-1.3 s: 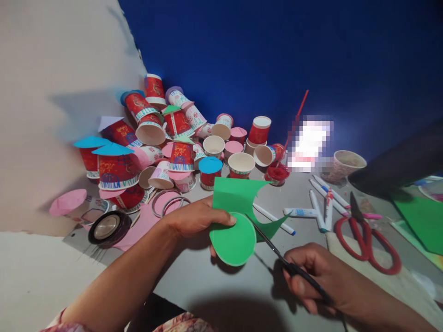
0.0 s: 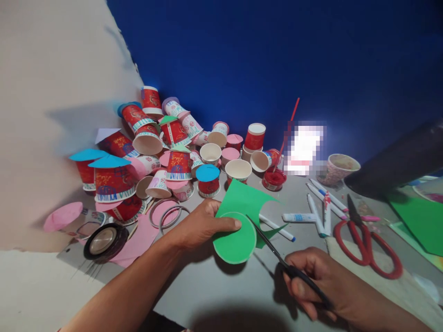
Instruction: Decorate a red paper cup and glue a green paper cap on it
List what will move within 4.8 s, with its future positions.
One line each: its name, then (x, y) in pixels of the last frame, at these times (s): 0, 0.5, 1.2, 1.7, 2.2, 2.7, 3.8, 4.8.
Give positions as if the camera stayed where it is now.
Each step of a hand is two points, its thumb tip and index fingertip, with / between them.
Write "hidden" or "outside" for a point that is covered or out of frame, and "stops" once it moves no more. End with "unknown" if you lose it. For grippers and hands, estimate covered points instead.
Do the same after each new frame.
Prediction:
green paper circle: (235, 238) (234, 243) (233, 253) (233, 236) (235, 237) (234, 242) (232, 248) (233, 241)
green paper sheet with curved cutouts: (248, 202) (251, 204) (254, 218) (263, 215) (266, 217) (268, 224) (267, 236) (263, 240)
black-handled scissors: (282, 262) (282, 265) (283, 271) (286, 265) stops
left hand: (248, 227)/(244, 228) (248, 233)/(245, 233) (244, 244)/(241, 245) (244, 230)/(240, 234) (247, 232)/(241, 237) (244, 238)/(238, 241) (245, 245)/(238, 247) (245, 237)/(240, 241)
right hand: (285, 282)/(294, 297) (285, 285)/(295, 302) (286, 292)/(297, 307) (289, 286)/(296, 301) (289, 283)/(296, 299) (287, 286)/(295, 302) stops

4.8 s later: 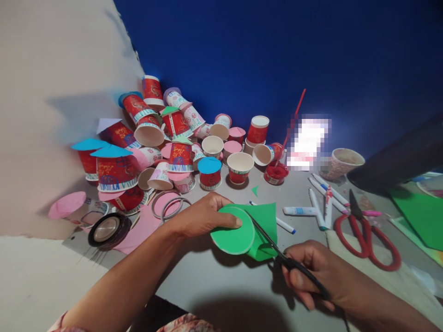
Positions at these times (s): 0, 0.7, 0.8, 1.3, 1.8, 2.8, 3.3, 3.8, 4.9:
green paper circle: (233, 231) (234, 227) (232, 227) (232, 231) (232, 234) (234, 229) (233, 229) (233, 235) (231, 246)
green paper sheet with curved cutouts: (264, 230) (261, 234) (261, 236) (261, 240) (260, 245) (260, 245) (260, 245) (260, 248) (262, 245)
left hand: (246, 227)/(241, 231) (246, 224)/(243, 227) (246, 222)/(242, 227) (245, 227)/(239, 232) (242, 233)/(236, 237) (246, 225)/(240, 231) (245, 226)/(238, 232) (244, 233)/(236, 236) (244, 246)/(239, 245)

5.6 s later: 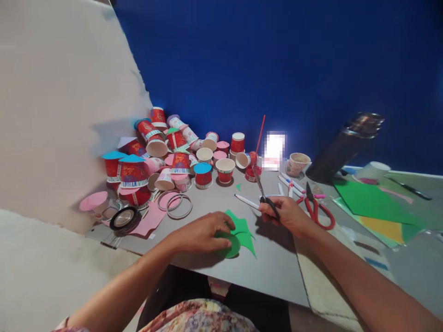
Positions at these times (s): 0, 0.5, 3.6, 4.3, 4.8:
green paper circle: (229, 244) (223, 230) (227, 199) (234, 196) (233, 196)
black-handled scissors: (264, 197) (254, 211) (205, 191) stops
left hand: (232, 244)/(231, 250) (229, 231)/(231, 240) (225, 203)/(230, 194) (233, 199)/(236, 192) (235, 198)/(237, 194)
right hand: (257, 206)/(263, 216) (254, 219)/(262, 221) unknown

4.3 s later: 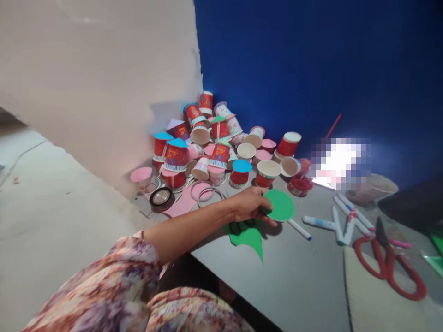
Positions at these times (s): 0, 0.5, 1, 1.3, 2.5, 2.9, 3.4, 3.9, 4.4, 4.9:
green paper circle: (278, 206) (277, 205) (284, 207) (285, 211) (282, 215) (281, 217) (285, 218) (287, 225) stops
left hand: (277, 209)/(282, 202) (279, 209)/(282, 204) (298, 216)/(287, 215) (295, 217)/(288, 219) (294, 223)/(284, 226) (294, 225)/(284, 228) (286, 227)/(281, 229) (285, 233)/(281, 234) stops

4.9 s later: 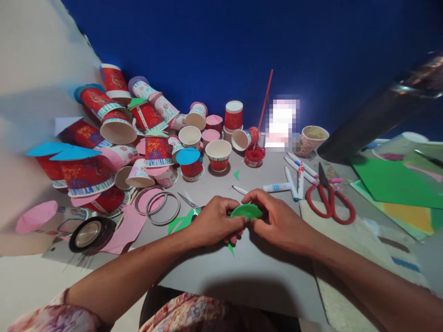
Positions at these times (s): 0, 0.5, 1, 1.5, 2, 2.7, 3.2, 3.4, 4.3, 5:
green paper circle: (246, 212) (246, 215) (242, 204) (241, 203) (220, 179) (208, 170) (196, 166) (203, 171) (217, 180) (219, 183)
black-handled scissors: (194, 208) (194, 208) (194, 208) (194, 208) (194, 208) (189, 230) (209, 235) (224, 235) (244, 219) (237, 215)
left hand: (248, 222)/(245, 226) (249, 223)/(245, 230) (252, 211)/(245, 216) (240, 206)/(238, 209) (222, 183)/(217, 184) (209, 174)/(206, 175) (193, 171)/(194, 176) (202, 175)/(203, 177) (219, 181)/(221, 178) (222, 184)/(223, 184)
right hand: (253, 221)/(244, 209) (252, 223)/(244, 211) (258, 207)/(255, 210) (264, 199)/(256, 200) (286, 181)/(292, 189) (206, 221)/(213, 219) (236, 220)/(234, 221) (244, 218)/(252, 233) (250, 235)/(260, 235) (245, 233)/(260, 235)

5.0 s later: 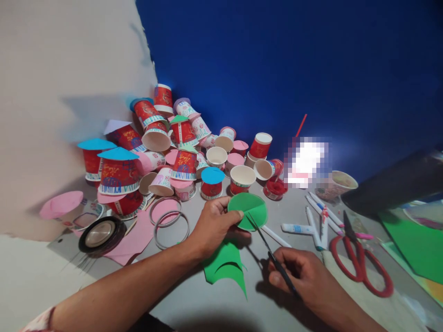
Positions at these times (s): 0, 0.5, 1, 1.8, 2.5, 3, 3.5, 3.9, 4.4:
green paper circle: (247, 211) (247, 212) (247, 214) (248, 216) (250, 217) (251, 219) (245, 229) (217, 294) (268, 223)
black-handled scissors: (271, 255) (270, 255) (270, 258) (271, 261) (273, 263) (275, 261) (275, 261) (263, 262) (252, 247)
left hand: (252, 214)/(250, 212) (251, 214)/(251, 212) (251, 213)/(255, 213) (250, 217)/(254, 218) (248, 219)/(248, 221) (247, 220)/(242, 224) (245, 235)/(246, 232) (214, 286)/(227, 279) (276, 225)/(267, 222)
right hand: (264, 274)/(280, 281) (263, 273)/(279, 282) (262, 273)/(281, 286) (263, 277)/(282, 288) (262, 276)/(280, 285) (264, 273)/(283, 283) (271, 269)/(284, 274) (271, 263)/(274, 267) (242, 245)/(241, 234)

